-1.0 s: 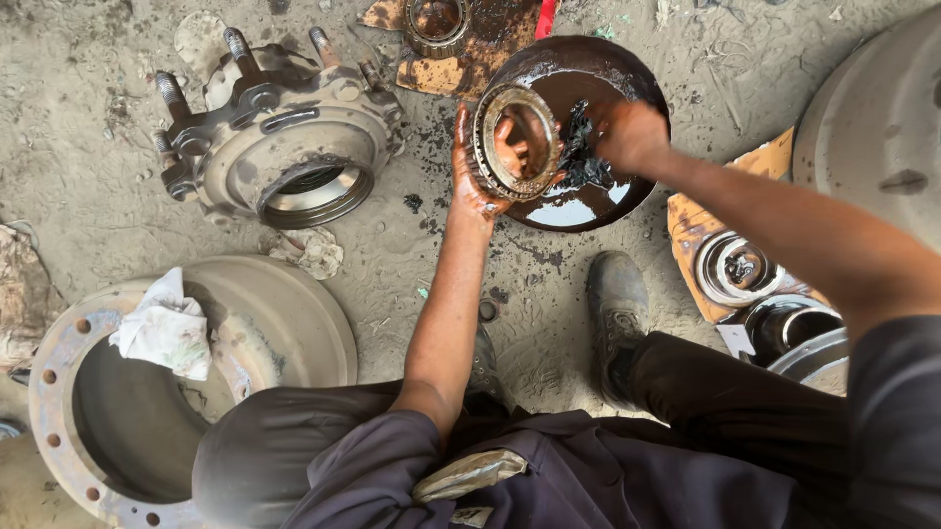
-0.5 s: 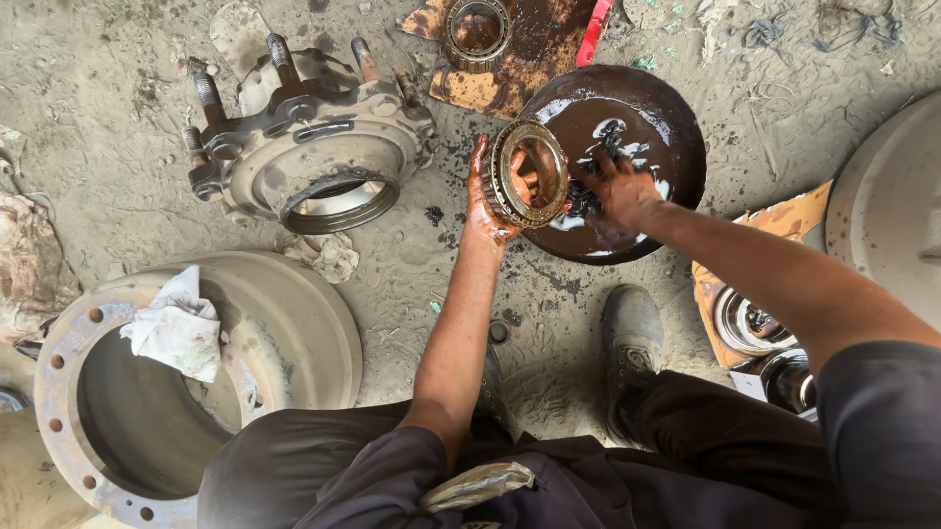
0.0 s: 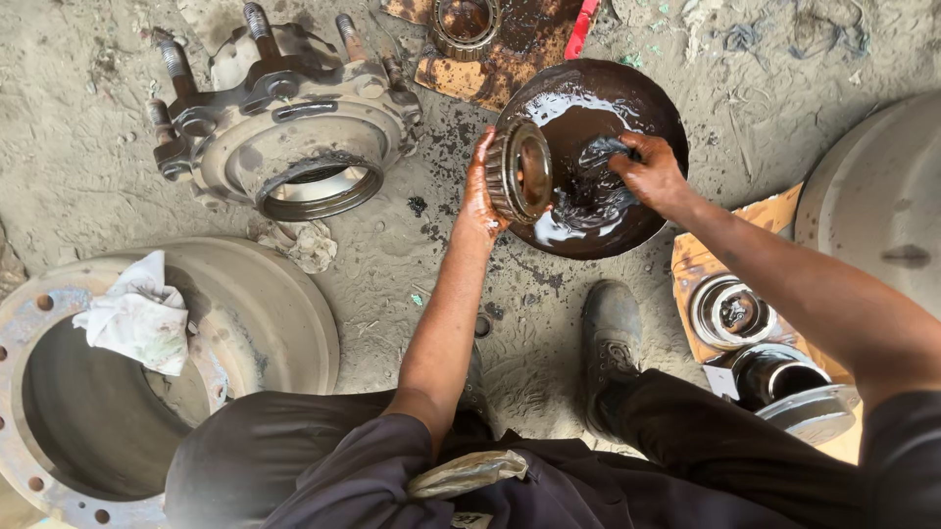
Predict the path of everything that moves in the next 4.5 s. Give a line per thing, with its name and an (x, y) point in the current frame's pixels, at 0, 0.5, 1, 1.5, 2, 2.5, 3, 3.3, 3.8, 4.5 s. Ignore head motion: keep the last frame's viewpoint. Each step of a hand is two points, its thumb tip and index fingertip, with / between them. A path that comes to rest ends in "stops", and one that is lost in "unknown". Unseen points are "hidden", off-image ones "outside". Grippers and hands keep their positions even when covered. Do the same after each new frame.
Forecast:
tapered roller bearing: (519, 170) (534, 186) (535, 192) (533, 197) (536, 189) (544, 189) (538, 168) (529, 175) (522, 173) (563, 173)
dark oil-soaked rag: (600, 160) (554, 151) (566, 152) (568, 164) (551, 225) (588, 180) (577, 221) (557, 240) (558, 228) hidden
left hand: (485, 130)/(522, 141) (516, 136)/(546, 154) (514, 140)/(550, 156) (513, 140)/(553, 164) (516, 140)/(551, 158) (525, 152)/(549, 157) (502, 143)/(520, 136) (510, 146)/(523, 135) (502, 143)/(519, 146) (575, 210)/(587, 195)
right hand: (611, 164)/(604, 155) (559, 169)/(556, 147) (573, 159)/(567, 131) (570, 152)/(550, 139) (546, 208)/(531, 208) (592, 143)/(588, 134) (588, 203)/(579, 186) (567, 219)/(558, 208) (563, 201)/(565, 191) (600, 99)/(566, 128)

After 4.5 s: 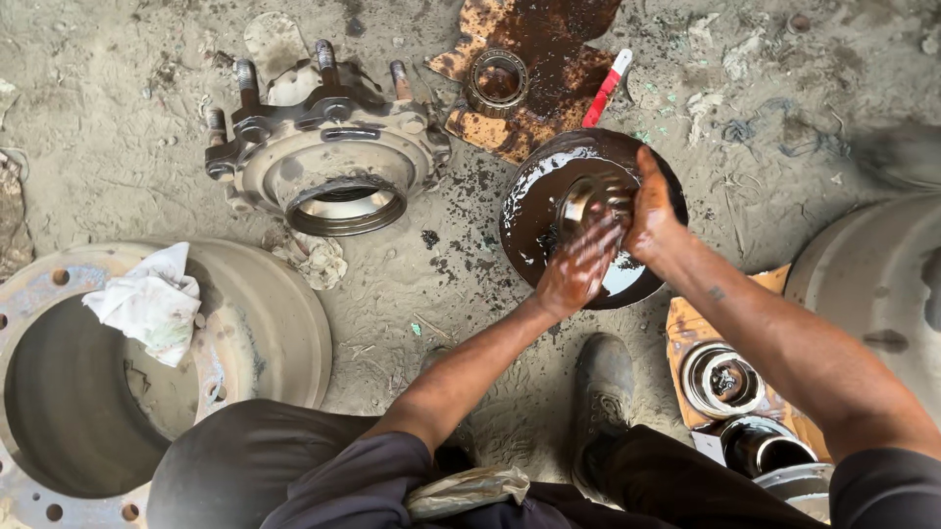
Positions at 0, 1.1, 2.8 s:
tapered roller bearing: (595, 210) (568, 193) hidden
dark oil-soaked rag: hidden (585, 283) (563, 254)
left hand: (602, 245)/(616, 232) (562, 214)/(572, 222) (549, 250)/(534, 222)
right hand: (638, 150)/(602, 172) (572, 188)/(572, 174) unknown

